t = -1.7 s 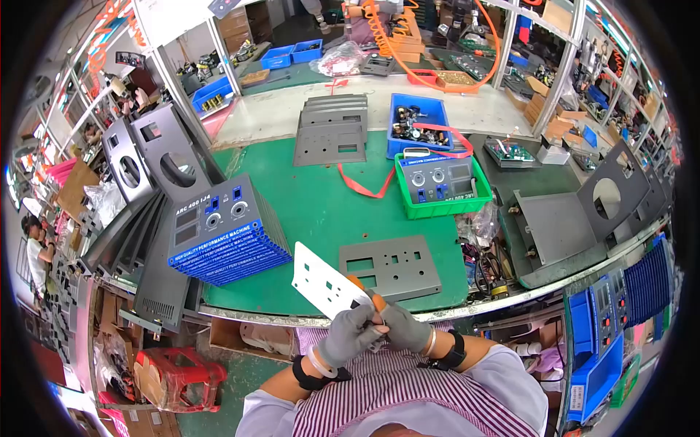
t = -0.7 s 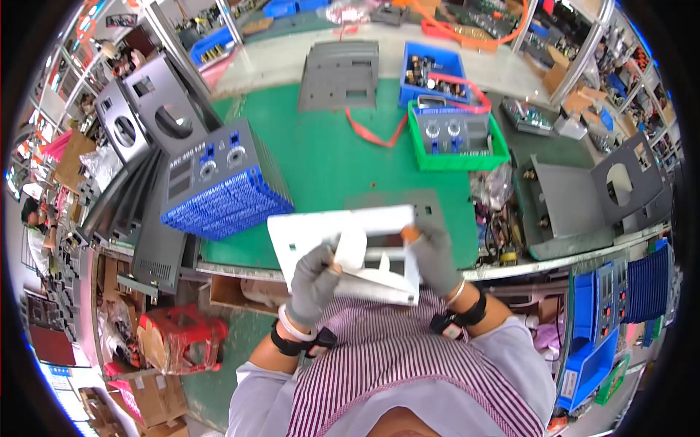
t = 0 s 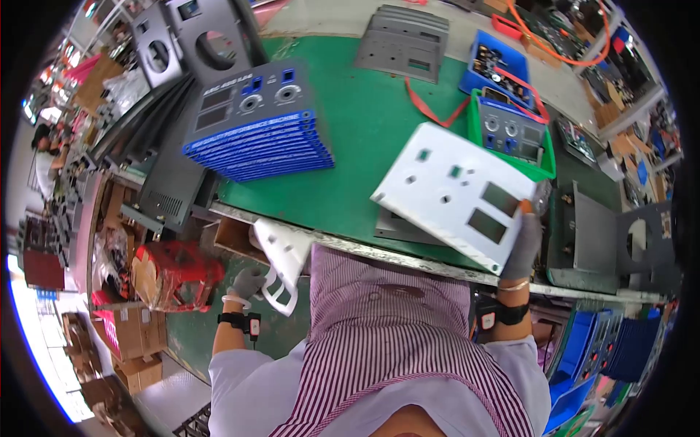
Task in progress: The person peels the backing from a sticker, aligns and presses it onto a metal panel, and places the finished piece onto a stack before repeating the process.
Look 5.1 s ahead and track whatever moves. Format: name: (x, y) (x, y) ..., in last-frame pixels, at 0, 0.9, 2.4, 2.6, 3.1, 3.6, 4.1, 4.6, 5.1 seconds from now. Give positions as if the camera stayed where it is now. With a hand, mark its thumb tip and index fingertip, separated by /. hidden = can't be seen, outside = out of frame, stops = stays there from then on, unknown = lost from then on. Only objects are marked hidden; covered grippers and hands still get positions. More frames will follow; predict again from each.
printed ARC 400 panel sticker: (455, 197) (465, 182) (451, 180) (444, 182) (436, 210) (478, 194) (471, 194) (465, 195) (439, 208)
narrow white backing strip: hidden hidden (406, 194) (388, 232) (279, 265) hidden hidden hidden hidden
left hand: (264, 279)/(266, 278) (379, 266)/(372, 255) (411, 256)/(411, 259) (367, 231)/(373, 238) (254, 279)/(256, 282) (300, 255)/(295, 254) (413, 256)/(415, 253) (391, 219)/(381, 219) (384, 216)/(375, 216)
right hand: (528, 208)/(512, 198) (484, 227)/(484, 206) (467, 240)/(474, 211) (476, 239)/(481, 211) (499, 230)/(493, 205) (501, 234)/(505, 211) (450, 261)/(458, 218) (527, 219)/(525, 214) (486, 229)/(488, 228)

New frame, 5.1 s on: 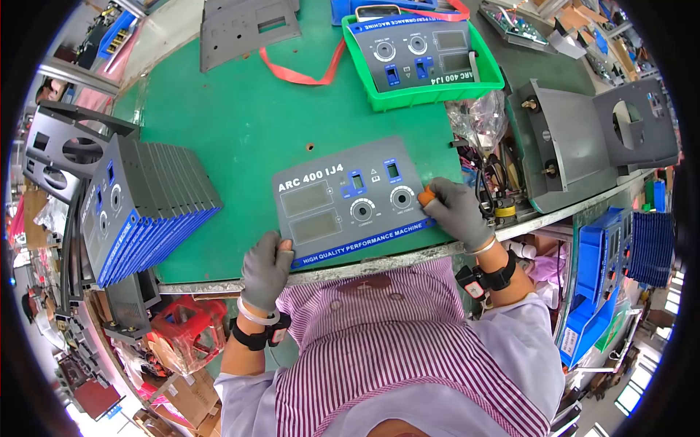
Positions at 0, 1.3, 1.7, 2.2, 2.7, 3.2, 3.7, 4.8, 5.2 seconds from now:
printed ARC 400 panel sticker: (350, 202) (350, 200) (350, 201) (350, 199) (349, 200) (348, 205) (113, 248) (99, 219) (99, 219)
right hand: (425, 200)/(429, 195) (421, 201)/(431, 198) (421, 203)/(429, 197) (422, 203)/(428, 195) (421, 202)/(429, 197) (419, 218)/(433, 191) (222, 280)/(196, 204) (270, 57)/(273, 48) (288, 24)/(301, 21)

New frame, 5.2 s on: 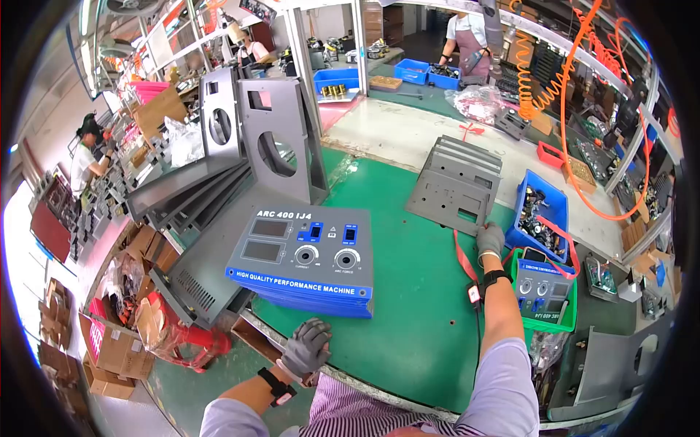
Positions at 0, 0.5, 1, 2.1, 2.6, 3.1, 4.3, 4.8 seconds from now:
printed ARC 400 panel sticker: (542, 291) (542, 291) (542, 291) (550, 297) (505, 360) (399, 405) (412, 390) (418, 385)
gray metal panel with cutouts: (446, 204) (488, 227) (505, 403) (455, 378) (426, 410) stops
white sticker backing sheet: hidden hidden hidden hidden hidden (398, 410) (412, 394) (419, 389)
left hand: (325, 348)/(328, 336) (334, 351)/(334, 338) (475, 376)/(492, 383) (426, 380)/(427, 355) outside/(454, 428) outside outside (434, 430)/(433, 428)
right hand: (481, 225)/(487, 226) (552, 220)/(550, 205) (506, 397)/(517, 384) (571, 288)/(582, 268) (525, 345)/(538, 320) (460, 436)/(446, 406) (446, 425)/(441, 396) (443, 436)/(446, 401)

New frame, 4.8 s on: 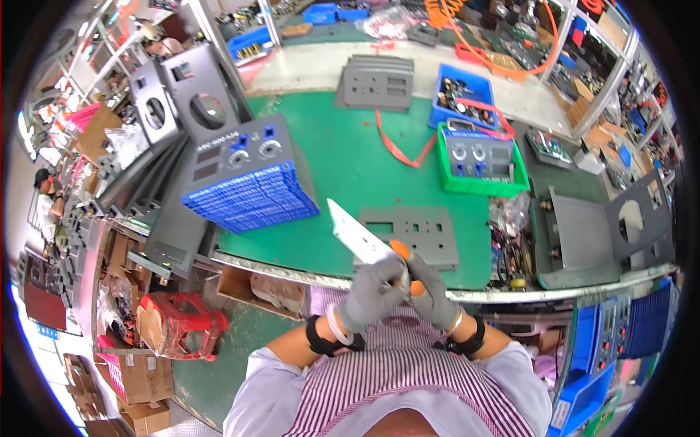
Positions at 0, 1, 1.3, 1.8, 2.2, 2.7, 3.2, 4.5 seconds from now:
printed ARC 400 panel sticker: (364, 240) (414, 217) (418, 210) (426, 205) (417, 210) (416, 210) (404, 212) (406, 209)
white sticker backing sheet: (364, 240) (282, 311) (270, 314) hidden hidden hidden hidden hidden
narrow white backing strip: hidden hidden hidden (388, 216) (379, 219) (380, 222) (353, 257) hidden
left hand: (401, 287)/(399, 284) (267, 330)/(265, 330) (251, 313)/(249, 313) (332, 298)/(325, 290) (381, 281)/(377, 280) (373, 277)/(376, 279) (334, 262)/(337, 265) (380, 279)/(374, 276)
right hand: (409, 287)/(399, 251) (482, 213)/(467, 211) (484, 212)/(471, 208) (459, 231)/(455, 221) (446, 250)/(444, 237) (436, 261)/(440, 238) (447, 257)/(446, 240) (425, 258)/(434, 235)

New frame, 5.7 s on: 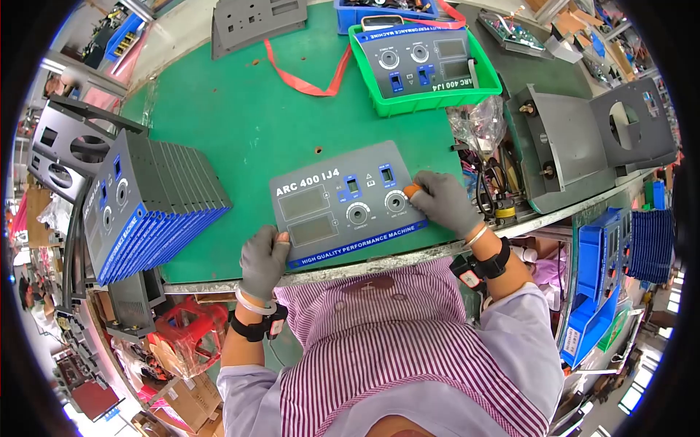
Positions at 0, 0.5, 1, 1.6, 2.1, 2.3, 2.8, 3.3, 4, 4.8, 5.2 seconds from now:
printed ARC 400 panel sticker: (347, 204) (346, 202) (344, 202) (344, 202) (344, 201) (344, 201) (345, 201) (344, 204) (79, 235) (99, 201) (99, 201)
left hand: (286, 236)/(277, 241) (286, 234)/(278, 240) (288, 234)/(278, 241) (287, 233)/(278, 241) (286, 233)/(277, 240) (287, 233)/(278, 239) (287, 233)/(278, 239) (288, 233)/(274, 231) (76, 302)/(70, 286) (207, 284)/(192, 271) (220, 259)/(213, 246)

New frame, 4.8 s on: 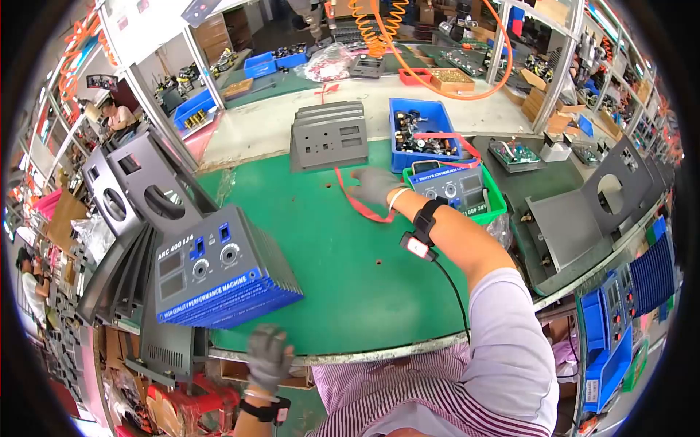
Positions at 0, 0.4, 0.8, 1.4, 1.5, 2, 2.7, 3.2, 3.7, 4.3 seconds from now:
gray metal panel with cutouts: (330, 144) (330, 140) (333, 123) (468, 311) (454, 323) (413, 295) (418, 296) (417, 296) (450, 306) (450, 306)
printed ARC 400 panel sticker: (455, 190) (455, 190) (455, 190) (455, 190) (455, 190) (455, 190) (445, 192) (453, 182) (471, 202) (414, 279)
left hand: (283, 347)/(271, 335) (295, 331)/(288, 321) (299, 345)/(290, 331) (408, 350)/(396, 327) (409, 349)/(392, 325) (373, 317)/(362, 308) (380, 318)/(369, 301) (378, 320)/(367, 303) (426, 321)/(403, 291) (450, 355)/(434, 332)
right hand: (350, 192)/(354, 179) (352, 160)/(352, 148) (340, 170)/(348, 161) (420, 314)/(401, 333) (418, 323)/(404, 331) (488, 235)/(484, 223) (454, 204)/(449, 170) (438, 211)/(431, 170) (487, 204)/(511, 164) (418, 327)/(418, 295)

